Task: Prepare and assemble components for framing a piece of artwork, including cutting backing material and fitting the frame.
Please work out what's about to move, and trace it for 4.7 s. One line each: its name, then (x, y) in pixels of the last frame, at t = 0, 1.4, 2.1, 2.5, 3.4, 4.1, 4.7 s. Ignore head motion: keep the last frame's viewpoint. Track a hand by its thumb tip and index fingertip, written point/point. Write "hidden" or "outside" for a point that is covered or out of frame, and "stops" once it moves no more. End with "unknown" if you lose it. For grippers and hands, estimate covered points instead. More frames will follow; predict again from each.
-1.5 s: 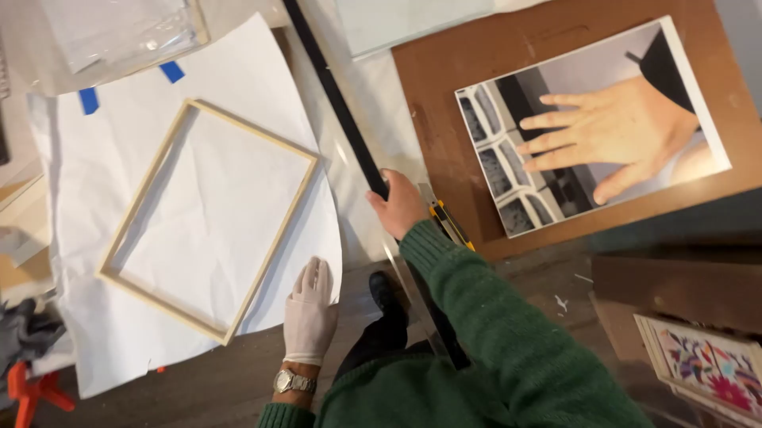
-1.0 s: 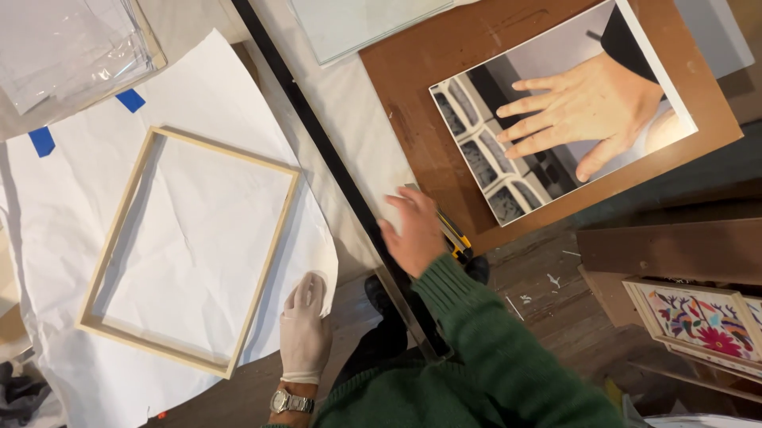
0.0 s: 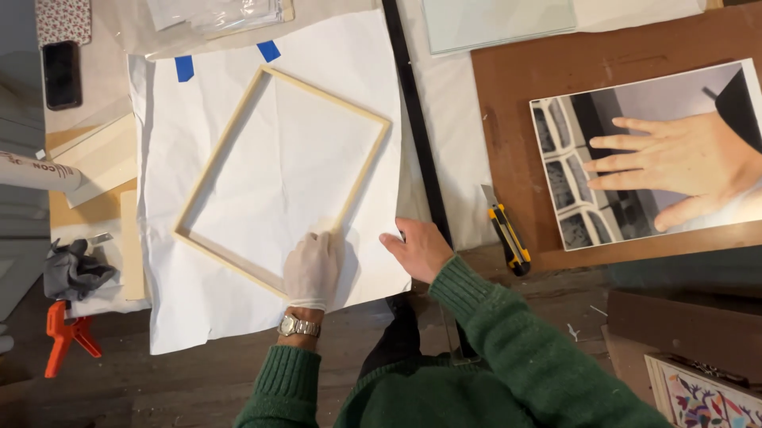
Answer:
light wooden picture frame: (282, 182) (255, 120) (280, 137) stops
large white paper sheet with blue tape: (272, 184) (515, 167) (556, 173) (606, 164) (628, 157) (632, 159) (651, 179)
left hand: (333, 241)/(329, 239) (300, 199)/(280, 198) (351, 234)/(343, 235) (424, 225)/(416, 217) (461, 211)/(454, 210) (455, 207)/(447, 211) (471, 220)/(460, 218)
right hand: (383, 236)/(412, 245) (621, 264)/(639, 274) (707, 266)/(724, 280) (761, 247)/(758, 254) (736, 216)/(754, 194) (749, 209)/(748, 195) outside

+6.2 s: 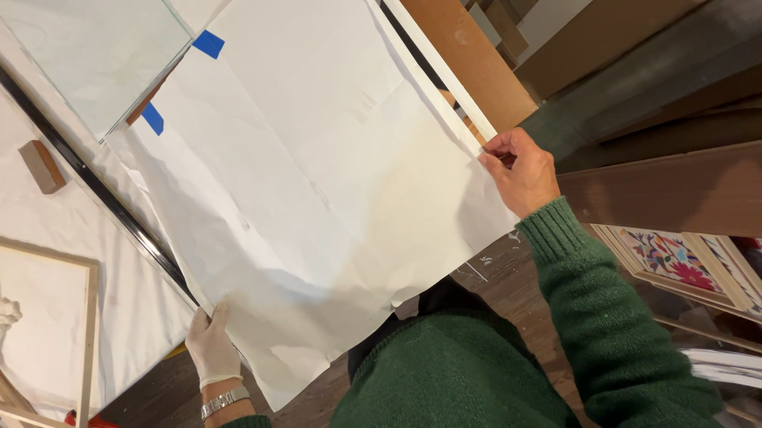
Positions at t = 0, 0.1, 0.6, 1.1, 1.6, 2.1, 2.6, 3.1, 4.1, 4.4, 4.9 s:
long black and metal straightedge: (119, 212) (119, 212) (119, 212) (119, 212) (119, 212) (119, 212) (31, 334) outside (304, 193) (363, 211) (445, 160)
large white paper sheet with blue tape: (321, 184) (320, 184) (319, 186) (317, 185) (299, 171) stops
left hand: (224, 302)/(226, 301) (223, 303)/(226, 299) (222, 303)/(226, 297) (221, 300)/(224, 294) (193, 330)/(192, 328) (238, 332)/(249, 327) (284, 323)/(288, 312) (260, 338)/(269, 336) (102, 376)/(97, 366) (263, 273)/(248, 251) (266, 274)/(246, 254)
right hand: (483, 156)/(494, 148) (486, 155)/(492, 150) (486, 155)/(495, 152) (487, 156)/(496, 151) (525, 133)/(530, 132) (492, 134)/(498, 140) (340, 249)/(345, 240) (282, 342)/(288, 319) (413, 333)/(437, 315) (447, 320)/(470, 311) (496, 281)/(519, 266)

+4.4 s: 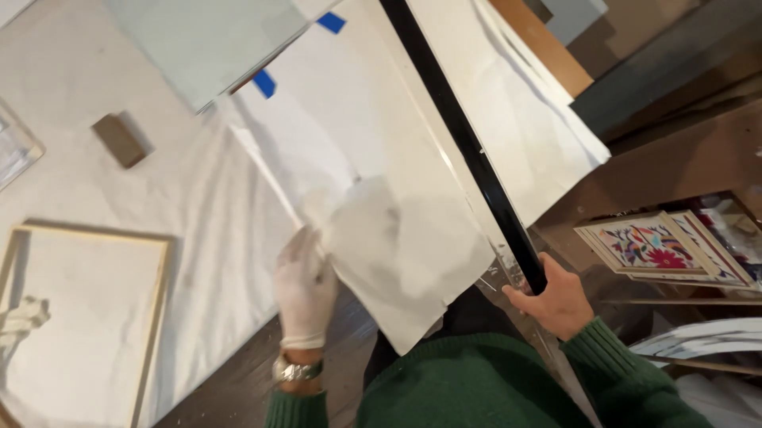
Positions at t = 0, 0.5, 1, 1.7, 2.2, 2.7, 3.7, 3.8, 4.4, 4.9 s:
long black and metal straightedge: (469, 145) (517, 112) (430, 85) (286, 292) hidden hidden (716, 125) (726, 126) outside outside
large white paper sheet with blue tape: (411, 155) (411, 155) (411, 155) (411, 155) (411, 155) (411, 155) (455, 143) (450, 137) (234, 246) (429, 91)
left hand: (327, 258)/(313, 237) (326, 262)/(305, 244) outside (321, 339)/(314, 291) unknown
right hand: (506, 289)/(525, 279) (545, 246)/(560, 234) (499, 215)/(523, 207) (412, 386)/(422, 351) (445, 307)/(425, 303) (489, 325)/(479, 320) (674, 313)/(682, 307) (693, 296)/(698, 287) (749, 286)/(752, 277) (727, 273)/(731, 267)

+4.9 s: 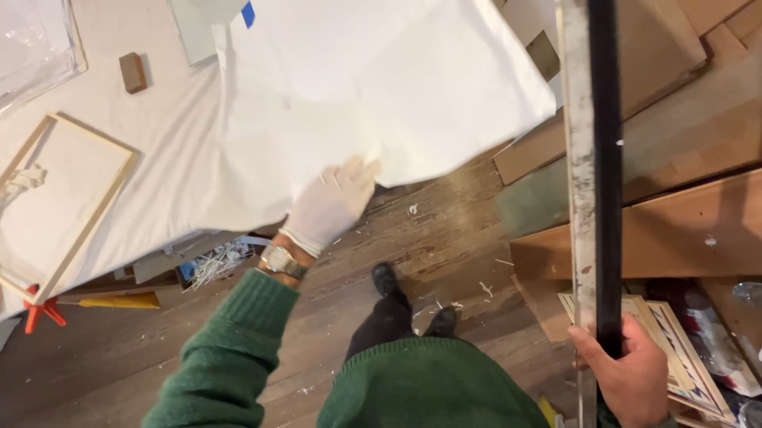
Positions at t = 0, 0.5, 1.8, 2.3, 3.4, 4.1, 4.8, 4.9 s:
long black and metal straightedge: (599, 143) (453, 143) (440, 154) (429, 157) (432, 169) stops
large white paper sheet with blue tape: (369, 89) (369, 113) (369, 113) (377, 120) (377, 126) stops
left hand: (356, 185)/(365, 170) (370, 249)/(375, 235) (179, 235)/(177, 238) (267, 206)/(267, 219) (232, 222)/(239, 224) (228, 224)/(235, 231) (225, 231)/(230, 235) (225, 232)/(228, 235)
right hand: (576, 328)/(585, 327) (471, 254)/(481, 259) (463, 260)/(477, 264) (455, 265)/(469, 268) (463, 269)/(473, 279) stops

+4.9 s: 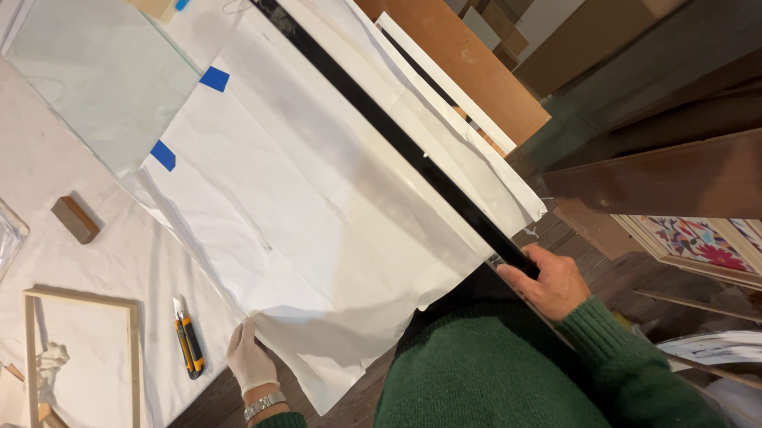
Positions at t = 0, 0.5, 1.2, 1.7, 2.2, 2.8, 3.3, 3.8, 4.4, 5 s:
long black and metal straightedge: (418, 159) (427, 104) (423, 104) (424, 105) (439, 123) (402, 83) (420, 110) (425, 106) (413, 106) (408, 103)
large white paper sheet with blue tape: (336, 200) (319, 181) stops
yellow and black utility knife: (188, 341) (189, 344) (203, 346) (207, 306) (430, 116) (424, 110) (568, 104) (603, 277) (595, 276) (604, 267)
left hand: (247, 321)/(252, 315) (223, 346)/(186, 357) (213, 337)/(207, 353) (211, 306)/(200, 291) (406, 135)/(414, 106) (405, 137)/(409, 113) (424, 133)/(422, 113) (431, 137)/(429, 109) (419, 132)/(392, 88) (416, 131)/(383, 86)
right hand: (503, 269)/(516, 268) (516, 217)/(531, 227) (506, 203)/(532, 206) (502, 201)/(526, 208) (499, 205)/(518, 209) (433, 125)/(437, 119) (578, 85)/(575, 76) (579, 286)/(584, 270) (570, 286)/(571, 264) (570, 276)/(571, 258)

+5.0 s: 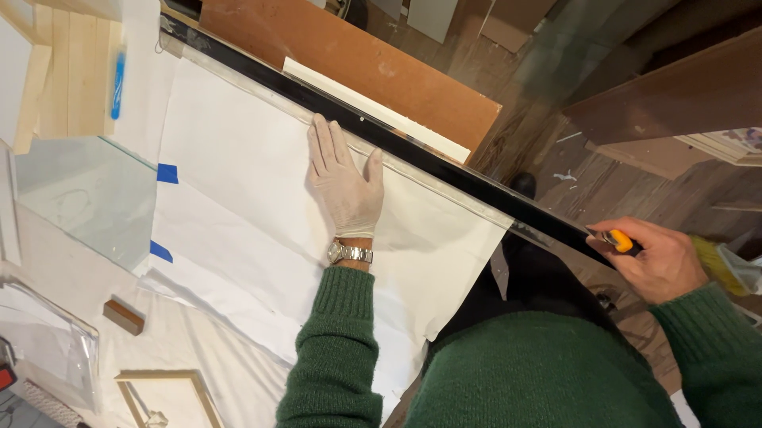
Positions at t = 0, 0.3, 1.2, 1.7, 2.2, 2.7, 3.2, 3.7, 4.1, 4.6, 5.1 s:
left hand: (378, 150)/(329, 121) (377, 151)/(328, 122) (376, 152)/(327, 123) (375, 153)/(327, 123) (375, 152)/(327, 123) (376, 153)/(328, 123) (377, 153)/(328, 124) (378, 154)/(329, 124) (377, 154)/(330, 124) (379, 155)/(331, 126) (397, 161)/(337, 127)

